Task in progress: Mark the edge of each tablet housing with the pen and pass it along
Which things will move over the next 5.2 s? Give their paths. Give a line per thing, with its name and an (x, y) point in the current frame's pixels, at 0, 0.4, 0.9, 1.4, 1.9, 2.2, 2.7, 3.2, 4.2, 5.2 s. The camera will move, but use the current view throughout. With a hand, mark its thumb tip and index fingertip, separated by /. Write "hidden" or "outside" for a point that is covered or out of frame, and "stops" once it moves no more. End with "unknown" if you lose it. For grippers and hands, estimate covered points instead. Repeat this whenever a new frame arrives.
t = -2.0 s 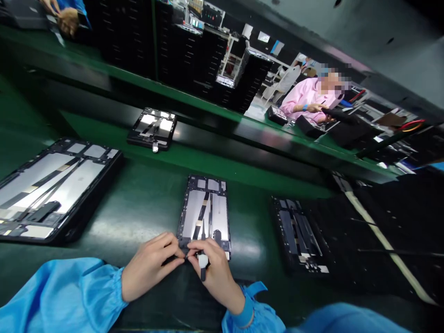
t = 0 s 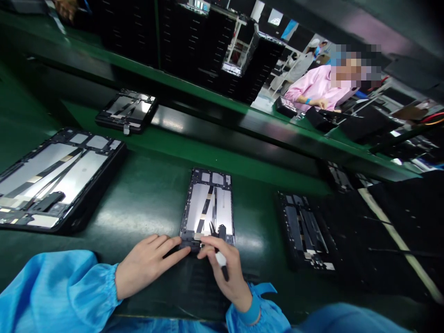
black pen-like tool with white label: (220, 256) (219, 265) (231, 257) (227, 271) (208, 269) (211, 266) (214, 224) (211, 224) (212, 224) (223, 232)
left hand: (169, 251)/(188, 247) (171, 251)/(188, 246) (169, 251)/(187, 248) (172, 289)/(183, 287) (173, 296)/(184, 294) (174, 296)/(185, 295) (171, 252)/(183, 251) (172, 252)/(183, 250) (169, 251)/(186, 248) (169, 249)/(190, 246)
right hand: (206, 249)/(196, 240) (204, 258)/(199, 254) (217, 249)/(213, 250) (208, 267)/(207, 266) (192, 274)/(195, 275) (194, 268)/(200, 272) (195, 226)/(205, 227) (192, 228)/(201, 229) (192, 228)/(199, 230) (210, 232)/(213, 235)

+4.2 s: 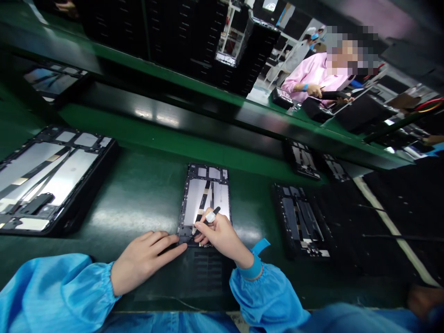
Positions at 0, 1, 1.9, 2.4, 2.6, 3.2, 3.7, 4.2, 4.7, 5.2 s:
open tablet housing: (205, 203) (205, 203) (209, 205) (204, 124) (175, 114) stops
open tablet housing: (50, 179) (50, 179) (50, 179) (50, 179) (50, 179) (46, 184) (164, 196) (199, 205) (204, 207) (204, 206)
black pen-like tool with white label: (209, 219) (221, 227) (244, 226) (240, 220) (238, 221) (214, 233) (229, 224) (233, 235) (240, 254) (201, 247)
left hand: (166, 248)/(184, 244) (167, 246)/(188, 242) (183, 248)/(191, 242) (202, 153)/(205, 144) (198, 169)/(205, 155) outside (146, 179)/(145, 170) (165, 238)/(176, 210) (177, 246)/(178, 246) (181, 243)/(185, 244)
right hand: (189, 223)/(197, 225) (207, 227)/(210, 230) (235, 218)/(235, 224) (235, 212)/(225, 207) (230, 214)/(221, 208) (206, 228)/(197, 221) (220, 220)/(216, 208) (217, 246)/(225, 216) (225, 248)/(225, 233) (190, 241)/(184, 232)

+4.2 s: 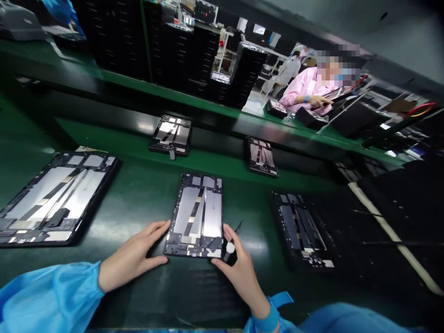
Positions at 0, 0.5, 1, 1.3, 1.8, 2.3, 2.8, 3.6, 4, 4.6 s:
black pen-like tool with white label: (231, 245) (237, 265) (197, 258) (194, 258) (192, 261) (193, 259) (212, 270) (225, 265) (211, 279) (201, 280)
left hand: (163, 249)/(174, 220) (174, 257)/(176, 257) (178, 253)/(182, 255) (177, 253)/(178, 260) (160, 262)/(178, 252) (158, 259)/(178, 255) (162, 258)/(179, 253) (156, 260)/(175, 258) (155, 294)/(175, 296) (165, 320)/(176, 318)
right hand: (216, 257)/(223, 226) (223, 259)/(222, 243) (187, 252)/(181, 243) (187, 256)/(178, 242) (197, 261)/(177, 242) (191, 253)/(179, 237) (197, 264)/(191, 253) (205, 260)/(206, 259) (194, 279)/(194, 284) (181, 289)/(188, 294)

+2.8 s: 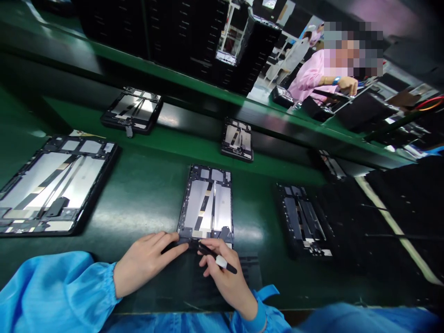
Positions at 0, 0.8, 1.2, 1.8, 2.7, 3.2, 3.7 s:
black pen-like tool with white label: (219, 260) (232, 255) (218, 267) (207, 269) (209, 221) (209, 221) (217, 221)
left hand: (169, 248)/(185, 243) (162, 251)/(181, 248) (163, 282)/(182, 283) (174, 307)/(184, 304) (168, 252)/(180, 247) (168, 253)/(180, 247) (163, 250)/(184, 246)
right hand: (205, 254)/(197, 244) (213, 250)/(213, 249) (201, 268)/(200, 272) (188, 278)/(194, 281) (190, 227)/(198, 228) (190, 227)/(197, 228) (198, 225)/(206, 228)

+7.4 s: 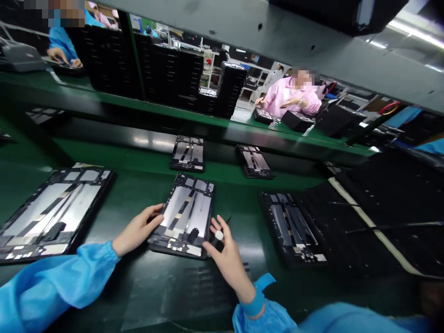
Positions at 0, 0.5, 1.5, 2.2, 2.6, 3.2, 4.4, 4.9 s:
open tablet housing: (185, 216) (193, 222) stops
black pen-like tool with white label: (220, 234) (231, 251) (191, 259) (187, 263) (187, 262) (202, 272) (219, 261) (206, 274)
left hand: (164, 214)/(163, 207) (163, 262)/(170, 240) (171, 259)/(177, 261) (157, 266)/(174, 259) (153, 265)/(172, 261) (159, 263)/(173, 259) (169, 299)/(184, 292) (166, 313)/(176, 305)
right hand: (204, 242)/(215, 217) (216, 262)/(220, 237) (180, 258)/(174, 247) (183, 257)/(170, 247) (181, 256)/(172, 245) (189, 268)/(183, 264) (195, 260)/(201, 259) (187, 278)/(192, 282)

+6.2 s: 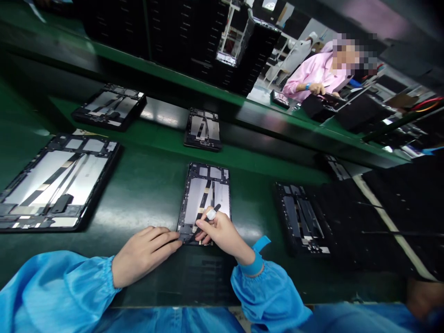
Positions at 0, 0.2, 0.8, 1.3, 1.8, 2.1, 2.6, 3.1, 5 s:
open tablet housing: (203, 130) (203, 130) (203, 130) (203, 130) (203, 130) (203, 130) (203, 130) (203, 130) (138, 107)
black pen-like tool with white label: (209, 216) (209, 217) (209, 218) (209, 217) (210, 219) (222, 220) (222, 226) (221, 225) (225, 216)
left hand: (171, 246)/(181, 242) (171, 247)/(180, 243) (171, 247)/(181, 242) (172, 246)/(181, 241) (168, 246)/(184, 242) (167, 245)/(185, 241) (166, 244)/(185, 241) (167, 243)/(187, 241) (127, 102)/(119, 100)
right hand: (190, 221)/(199, 224) (191, 222)/(199, 224) (192, 222)/(198, 224) (192, 222)/(199, 225) (191, 221)/(199, 225) (204, 220)/(210, 225) (207, 225)/(210, 230) (206, 226)/(210, 230) (215, 210)/(208, 204)

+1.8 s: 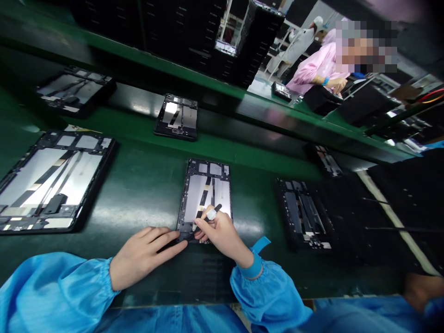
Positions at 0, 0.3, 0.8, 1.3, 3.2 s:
open tablet housing: (177, 117) (177, 117) (177, 117) (177, 117) (130, 103)
black pen-like tool with white label: (210, 216) (222, 218) (222, 223) (221, 223) (225, 213)
left hand: (167, 245)/(184, 241) (166, 244)/(185, 239) (165, 243)/(184, 239) (166, 242)/(186, 239) (120, 95)/(111, 93)
right hand: (191, 220)/(199, 223) (204, 218)/(210, 223) (207, 223)/(210, 227) (206, 224)/(210, 228) (215, 207)/(208, 201)

